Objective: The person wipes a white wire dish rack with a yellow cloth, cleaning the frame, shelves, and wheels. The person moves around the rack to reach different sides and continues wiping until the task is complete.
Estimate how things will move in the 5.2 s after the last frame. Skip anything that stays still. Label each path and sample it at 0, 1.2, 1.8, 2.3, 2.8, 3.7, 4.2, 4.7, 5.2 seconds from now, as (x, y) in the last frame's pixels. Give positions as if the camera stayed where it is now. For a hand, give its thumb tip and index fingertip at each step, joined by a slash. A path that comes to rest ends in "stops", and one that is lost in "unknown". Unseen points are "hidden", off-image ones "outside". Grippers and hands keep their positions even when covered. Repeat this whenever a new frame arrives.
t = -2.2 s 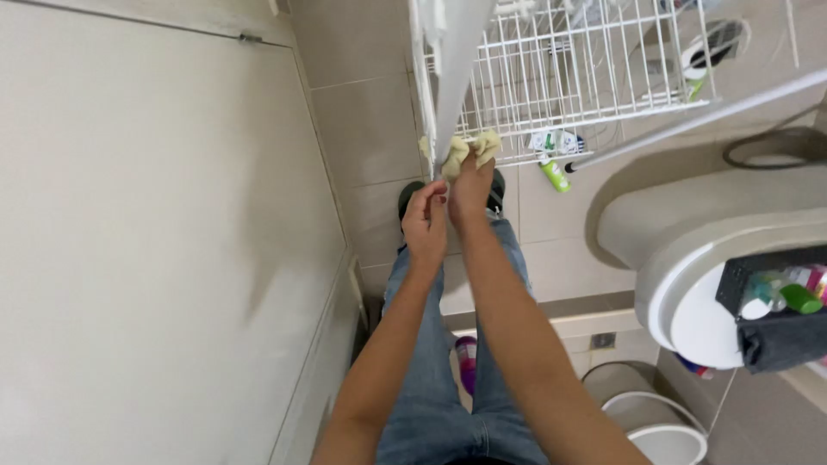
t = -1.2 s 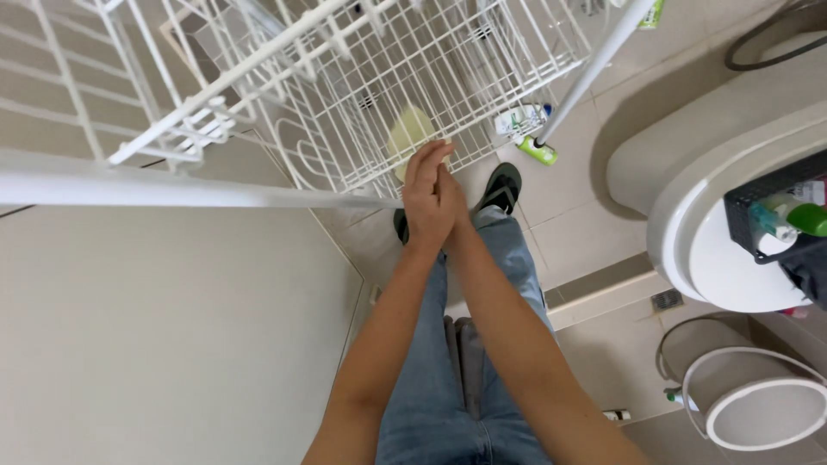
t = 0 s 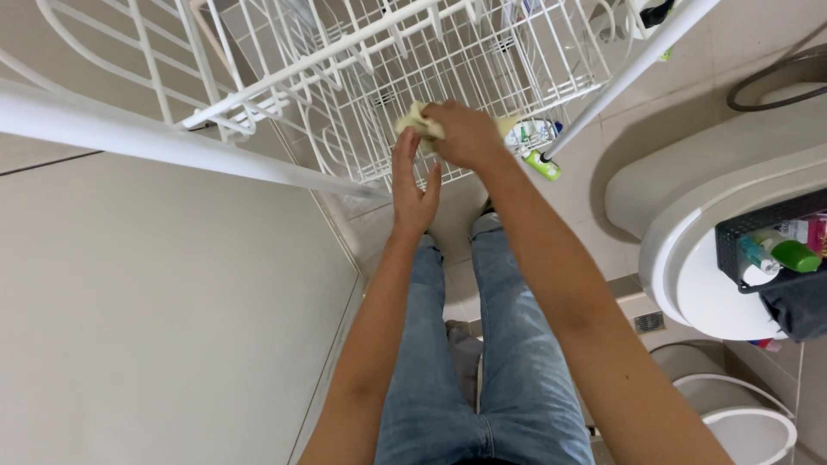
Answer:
yellow cloth: (421, 124) (517, 112) (496, 133) (517, 123) (511, 134) (504, 149) (506, 145) (509, 142) (512, 127)
white wire rack: (368, 78) (309, 88) (332, 52) (349, 41) (339, 47) (329, 54) (326, 56) (327, 58) (341, 52)
left hand: (437, 164)/(410, 130) (486, 139)/(475, 98) (495, 154)/(476, 111) (486, 162)/(480, 118) (485, 162)/(483, 123) (488, 163)/(492, 149) (480, 168)/(494, 140) stops
right hand: (439, 142)/(425, 118) (501, 138)/(529, 108) (475, 156)/(501, 128) (506, 137)/(513, 126) (505, 138)/(510, 144) (500, 144)/(506, 159) (511, 144)/(514, 151) (504, 152)/(514, 155) (504, 150)/(499, 152)

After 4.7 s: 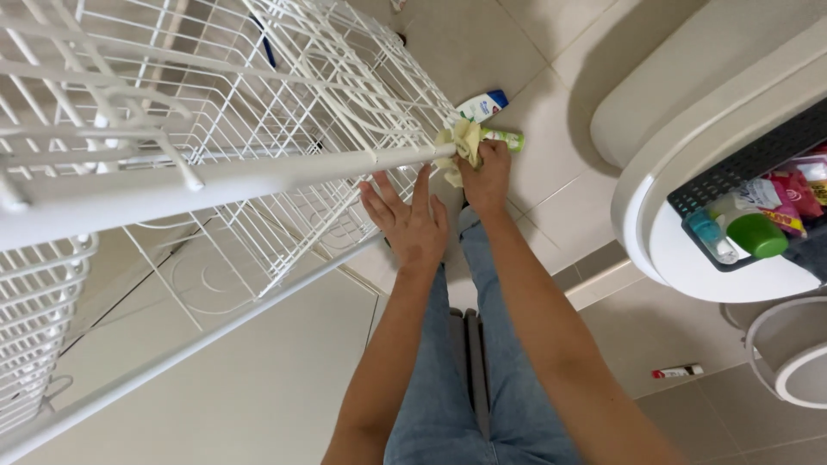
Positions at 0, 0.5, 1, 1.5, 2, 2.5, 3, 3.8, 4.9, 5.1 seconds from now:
yellow cloth: (460, 142) (447, 136) (446, 136) (441, 142) (446, 141) (437, 134) (442, 139) (429, 162) (493, 177) (484, 176)
white wire rack: (246, 155) (245, 156) (247, 161) (240, 163) (239, 157) (241, 148) (246, 143) (251, 196) (272, 212) (263, 217)
left hand: (432, 194)/(426, 167) (431, 194)/(428, 167) (432, 192)/(427, 165) (430, 192)/(424, 163) (430, 192)/(424, 162) (430, 194)/(420, 162) (441, 207)/(442, 183) (498, 216)/(513, 203) (492, 239)/(483, 208) (489, 248)/(475, 214)
right hand: (458, 155)/(472, 152) (448, 164)/(445, 167) (448, 142)/(458, 145) (439, 146)/(448, 141) (441, 144)/(447, 145) (438, 163)/(444, 135) (453, 150)/(457, 132) (444, 152)/(440, 148) (487, 191)/(489, 176) (487, 177)/(491, 171)

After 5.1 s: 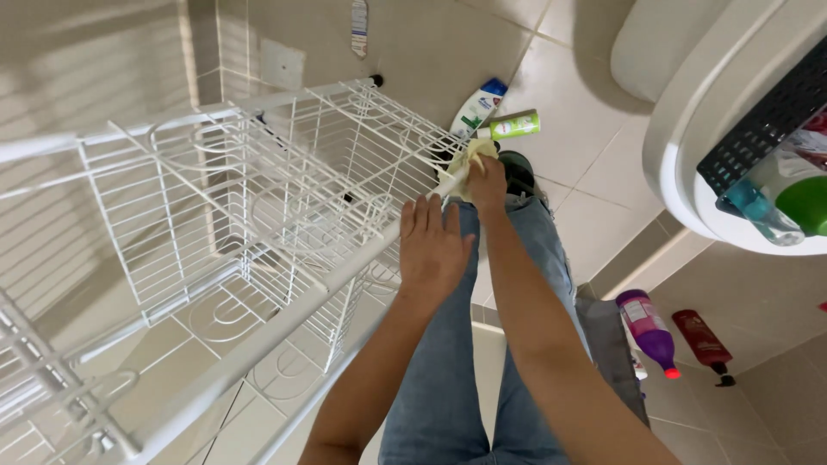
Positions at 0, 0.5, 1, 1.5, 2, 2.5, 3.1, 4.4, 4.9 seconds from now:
yellow cloth: (473, 159) (458, 176) (456, 181) (454, 176) (447, 175) (448, 174) (415, 169) (425, 177) (427, 177)
white wire rack: (258, 239) (254, 236) (256, 221) (256, 217) (253, 213) (253, 216) stops
left hand: (472, 239)/(451, 206) (476, 253)/(453, 236) (478, 263)/(452, 258) (478, 259)/(452, 261) (480, 260)/(455, 263) (476, 263)/(453, 266) (446, 238)/(453, 229) (474, 262)/(472, 257) (475, 261)/(470, 257)
right hand: (476, 160)/(480, 152) (462, 169)/(472, 165) (452, 176)/(457, 177) (449, 174)/(458, 169) (438, 175)/(445, 171) (442, 171)/(450, 167) (427, 158)/(425, 157) (426, 184)/(430, 168) (427, 185)/(430, 168)

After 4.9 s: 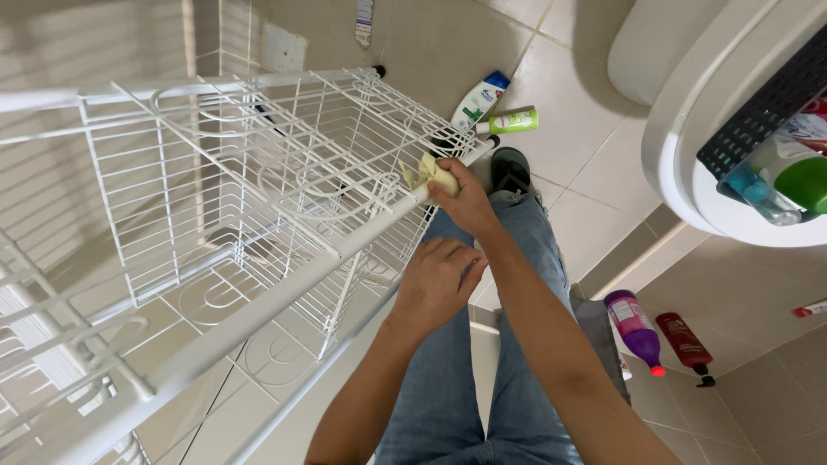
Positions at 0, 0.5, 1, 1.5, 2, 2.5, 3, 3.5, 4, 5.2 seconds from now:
yellow cloth: (430, 176) (430, 170) (416, 171) (461, 186) (453, 172) (434, 161) (407, 155) (427, 150) (400, 154) (433, 162)
white wire rack: (258, 220) (258, 224) (251, 229) (261, 237) (251, 259) (243, 263) (239, 264) stops
left hand: (485, 265)/(479, 260) (481, 250)/(486, 227) (451, 188)/(444, 161) (474, 237)/(436, 207) (478, 240)/(441, 206) (479, 232)/(432, 205) (471, 228)/(438, 223) (476, 227)/(440, 200) (473, 212)/(443, 186) (481, 211)/(449, 202)
right hand: (430, 184)/(433, 167) (440, 166)/(443, 150) (416, 187)/(416, 172) (471, 176)/(466, 159) (451, 147)/(448, 134) (428, 178)/(421, 164) (380, 171)/(371, 162) (420, 168)/(411, 155) (390, 183)/(391, 184) (431, 169)/(425, 160)

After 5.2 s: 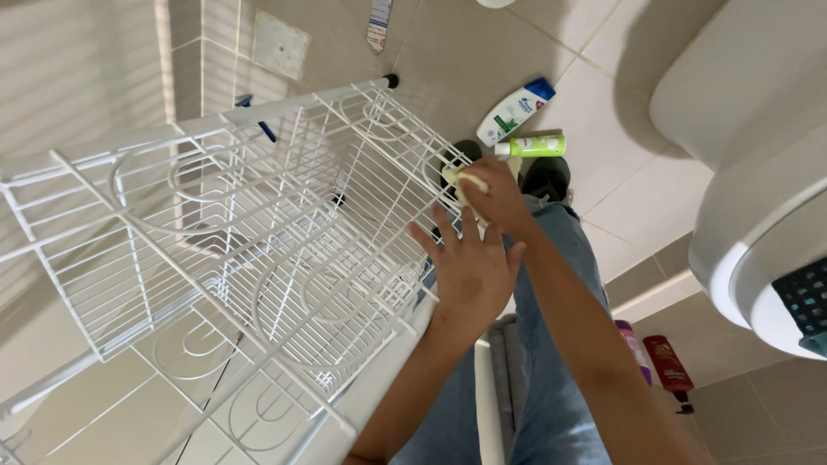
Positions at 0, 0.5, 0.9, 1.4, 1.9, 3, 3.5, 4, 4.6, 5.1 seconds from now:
yellow cloth: (465, 180) (409, 149) (430, 141) (415, 138) (431, 143) (374, 152) (397, 194) (397, 177) (504, 202) (516, 180)
white wire rack: (265, 258) (262, 260) (259, 258) (260, 259) (273, 261) (247, 268) (244, 265) (260, 259) (304, 249) (302, 248)
left hand: (522, 236)/(489, 222) (527, 237)/(504, 208) (530, 240)/(509, 210) (530, 243)/(512, 211) (528, 236)/(510, 204) (516, 234)/(490, 195) (502, 247)/(488, 210) (508, 268)/(500, 234) (560, 267)/(530, 227) (572, 246)/(533, 216)
right hand: (462, 186)/(458, 176) (401, 167)/(389, 150) (419, 156)/(408, 148) (414, 157)/(397, 147) (428, 152)/(422, 139) (378, 172)/(373, 124) (427, 203)/(414, 187) (393, 201)/(389, 186) (502, 213)/(505, 201) (524, 176)/(521, 173)

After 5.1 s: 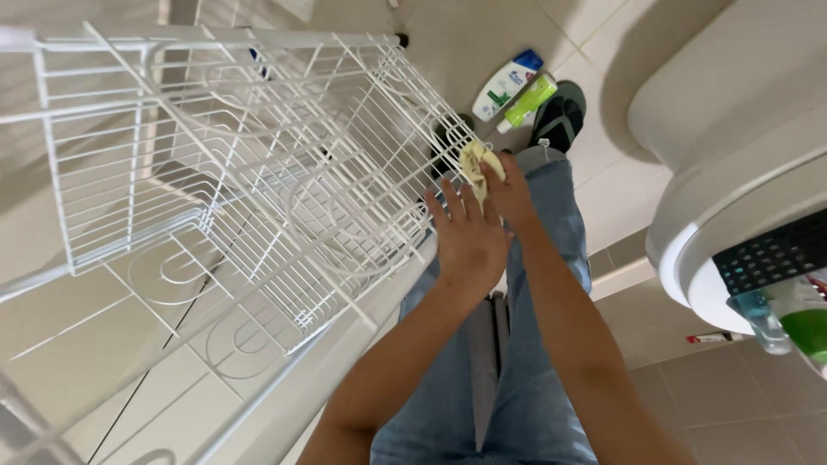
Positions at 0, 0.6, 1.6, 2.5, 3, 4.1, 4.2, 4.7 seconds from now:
yellow cloth: (478, 164) (471, 143) (453, 131) (395, 70) (439, 136) (491, 154) (475, 169) (451, 116)
white wire rack: (258, 194) (247, 200) (234, 193) (223, 173) (220, 172) (253, 167) (243, 152) (215, 111)
left hand: (511, 232)/(482, 199) (522, 228)/(489, 203) (500, 192)/(467, 168) (489, 183)/(479, 151) (502, 192)/(494, 161) (479, 233)/(480, 208) (463, 236)/(462, 214) (439, 246)/(437, 223)
right hand: (485, 161)/(485, 158) (465, 160)/(461, 142) (451, 135)/(455, 125) (384, 97)/(383, 78) (440, 148)/(440, 132) (498, 162)/(506, 147) (486, 181)/(491, 162) (451, 132)/(454, 106)

